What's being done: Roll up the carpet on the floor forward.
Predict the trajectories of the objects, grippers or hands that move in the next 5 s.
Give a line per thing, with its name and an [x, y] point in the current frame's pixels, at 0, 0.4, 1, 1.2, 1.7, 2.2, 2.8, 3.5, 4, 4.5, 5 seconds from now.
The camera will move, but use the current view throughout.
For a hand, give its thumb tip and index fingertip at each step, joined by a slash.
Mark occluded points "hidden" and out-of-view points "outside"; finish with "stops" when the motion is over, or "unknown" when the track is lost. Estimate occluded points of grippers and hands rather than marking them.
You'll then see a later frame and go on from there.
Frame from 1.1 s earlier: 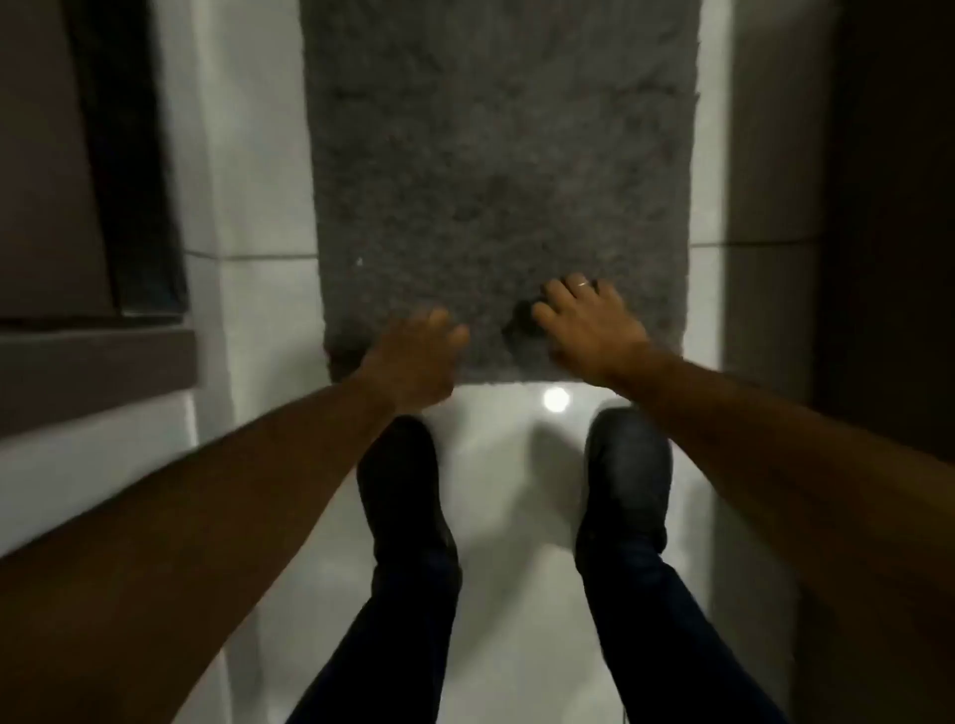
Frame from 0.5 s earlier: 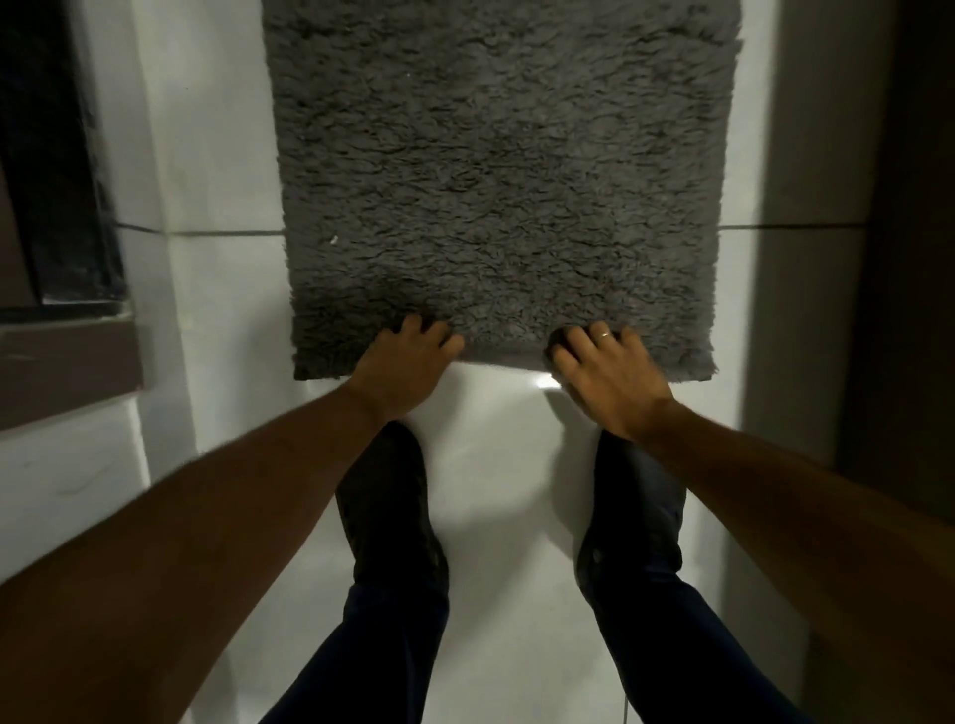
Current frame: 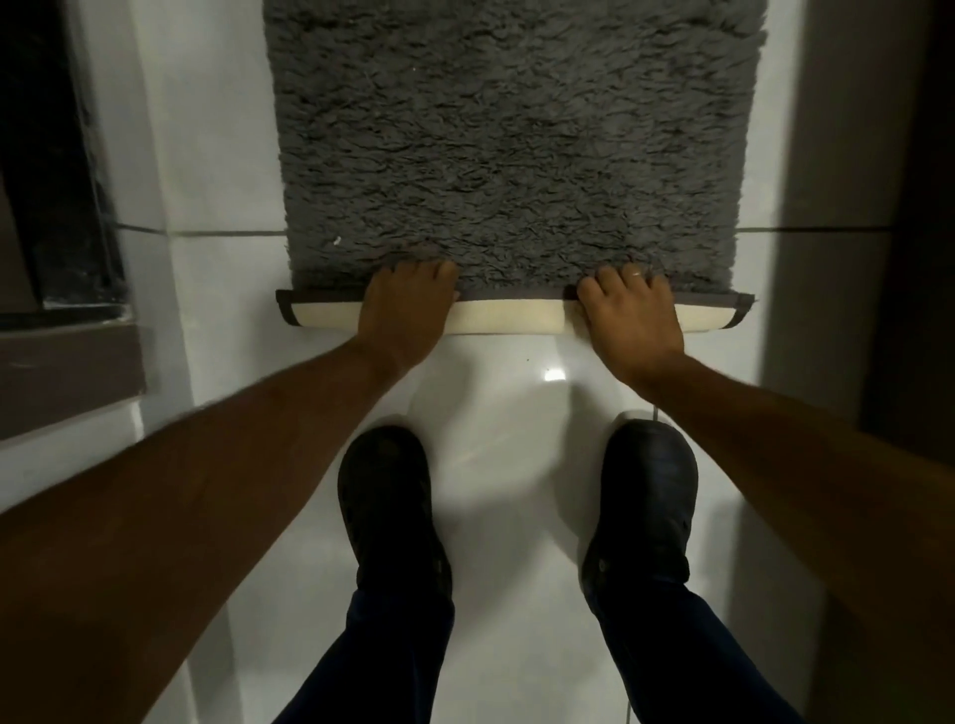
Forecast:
gray shaggy carpet with cream backing: [513, 167] [515, 163] [513, 145] [515, 159] [513, 147] [517, 126] [498, 167] [494, 104] [505, 184] [513, 248] [520, 213]
left hand: [450, 292]/[437, 283] [418, 330]/[429, 298] [424, 302]/[413, 288] [433, 306]/[415, 292] [421, 296]/[417, 261] [458, 309]/[434, 185] [434, 390]/[427, 330] [475, 303]/[445, 185] [461, 335]/[449, 267] [492, 401]/[485, 280] [456, 291]/[470, 182]
right hand: [597, 314]/[594, 290] [597, 331]/[602, 297] [599, 313]/[608, 296] [606, 295]/[622, 279] [580, 327]/[623, 251] [569, 258]/[634, 162] [592, 374]/[590, 327] [525, 228]/[582, 96] [563, 332]/[575, 254] [563, 335]/[582, 273] [541, 283]/[580, 158]

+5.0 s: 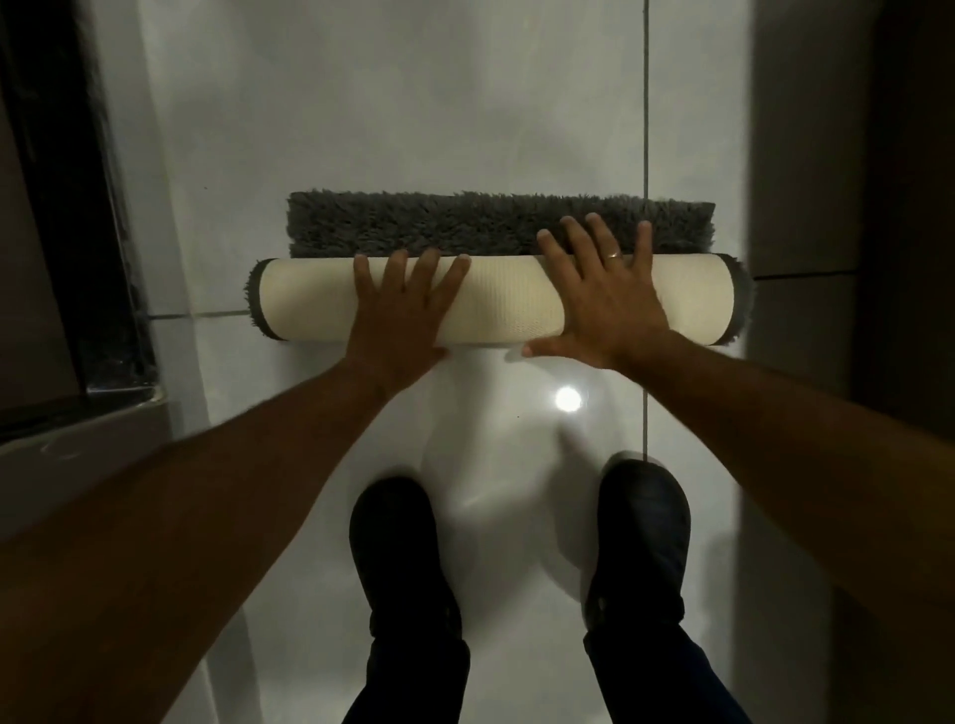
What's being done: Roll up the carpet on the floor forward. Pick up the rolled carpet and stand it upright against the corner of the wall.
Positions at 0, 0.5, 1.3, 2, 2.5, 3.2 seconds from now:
gray shaggy carpet with cream backing: [500, 284] [513, 336] [505, 352] outside hidden hidden
left hand: [447, 355]/[453, 261] [459, 406]/[448, 308] [463, 408]/[429, 336] unknown
right hand: [521, 349]/[550, 234] [498, 362]/[528, 297] [512, 390]/[512, 271] unknown

